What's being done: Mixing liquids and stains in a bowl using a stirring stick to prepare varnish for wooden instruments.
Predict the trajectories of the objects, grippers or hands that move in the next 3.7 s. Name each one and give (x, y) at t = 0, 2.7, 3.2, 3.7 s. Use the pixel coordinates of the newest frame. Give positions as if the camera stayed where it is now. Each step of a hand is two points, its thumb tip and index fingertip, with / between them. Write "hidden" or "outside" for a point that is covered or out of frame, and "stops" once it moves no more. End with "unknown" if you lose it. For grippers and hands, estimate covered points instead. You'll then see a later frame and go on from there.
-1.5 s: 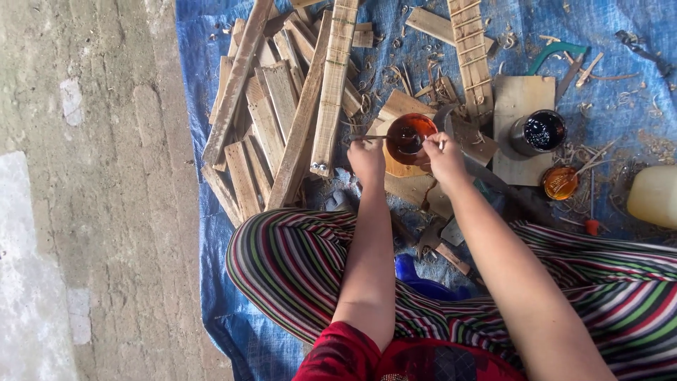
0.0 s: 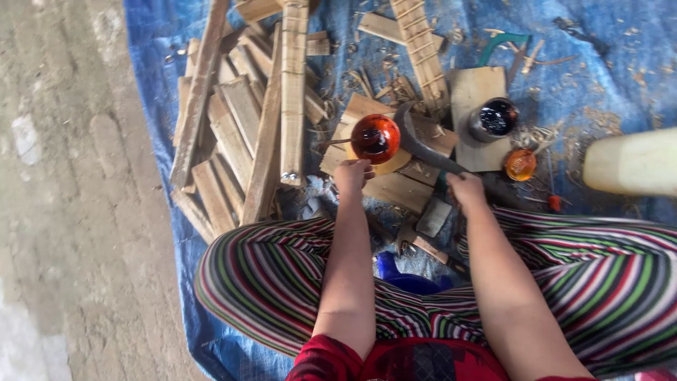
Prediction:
left hand: (368, 161)/(361, 162) (338, 146)/(338, 149) (369, 154)/(363, 149) (367, 155)/(365, 155)

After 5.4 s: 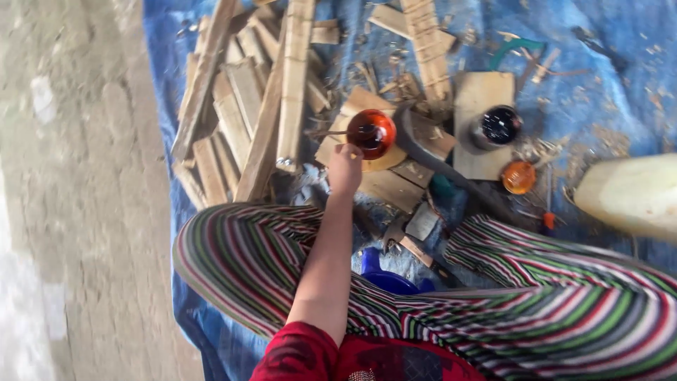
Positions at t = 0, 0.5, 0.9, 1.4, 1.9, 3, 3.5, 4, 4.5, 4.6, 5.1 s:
white plastic jug with yellow neck: hidden hidden (528, 151) (498, 183) (481, 182) (466, 179) (461, 179) stops
left hand: (360, 155)/(358, 153) (364, 156)/(362, 156) (365, 152)/(359, 155) (360, 148)/(358, 153) (356, 152)/(356, 152) (356, 135)/(352, 136) (358, 135)/(352, 137) (355, 148)/(357, 147) stops

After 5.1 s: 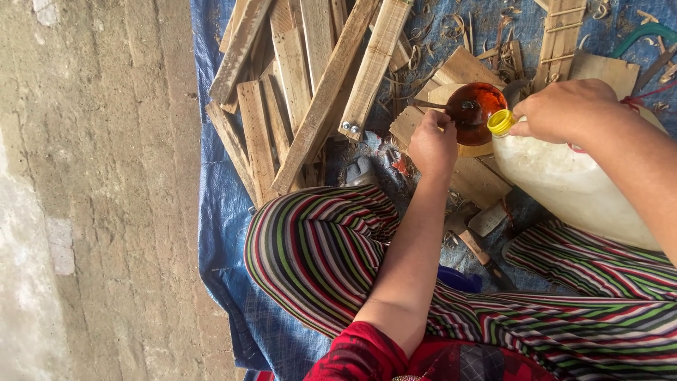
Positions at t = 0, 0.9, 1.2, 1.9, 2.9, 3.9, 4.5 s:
white plastic jug with yellow neck: (578, 181) (582, 181) (582, 180) (580, 181) (579, 181) (592, 185) (584, 183)
right hand: (507, 130)/(521, 121) (506, 128)/(524, 124) (506, 126)/(526, 123) (506, 128)/(526, 124) (508, 126)/(524, 122) (522, 132)/(534, 113) (513, 129)/(526, 119)

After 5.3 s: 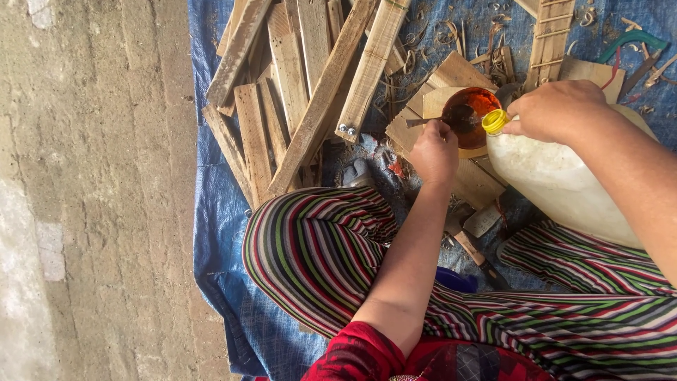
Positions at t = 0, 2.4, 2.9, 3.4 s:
white plastic jug with yellow neck: (572, 179) hidden hidden outside

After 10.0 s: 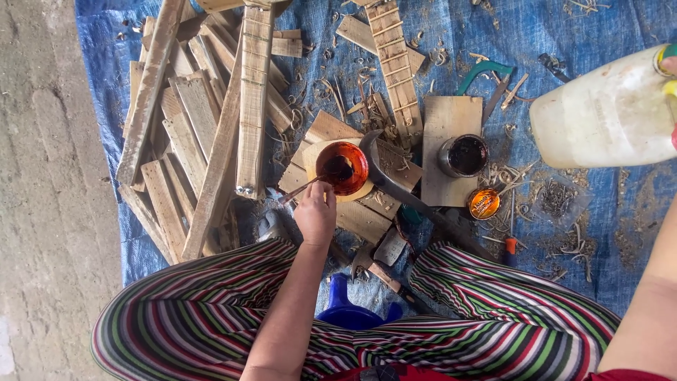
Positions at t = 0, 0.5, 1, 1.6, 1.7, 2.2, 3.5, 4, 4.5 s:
thin metal stirring spoon: (305, 187) (305, 187) (305, 187) (300, 190) (312, 186) (381, 167) (380, 175) stops
left hand: (330, 191)/(328, 191) (329, 194)/(326, 191) (327, 195)/(324, 198) (332, 192)/(325, 193) (331, 192)/(323, 194) (316, 187)/(310, 186) (308, 187)/(303, 186) stops

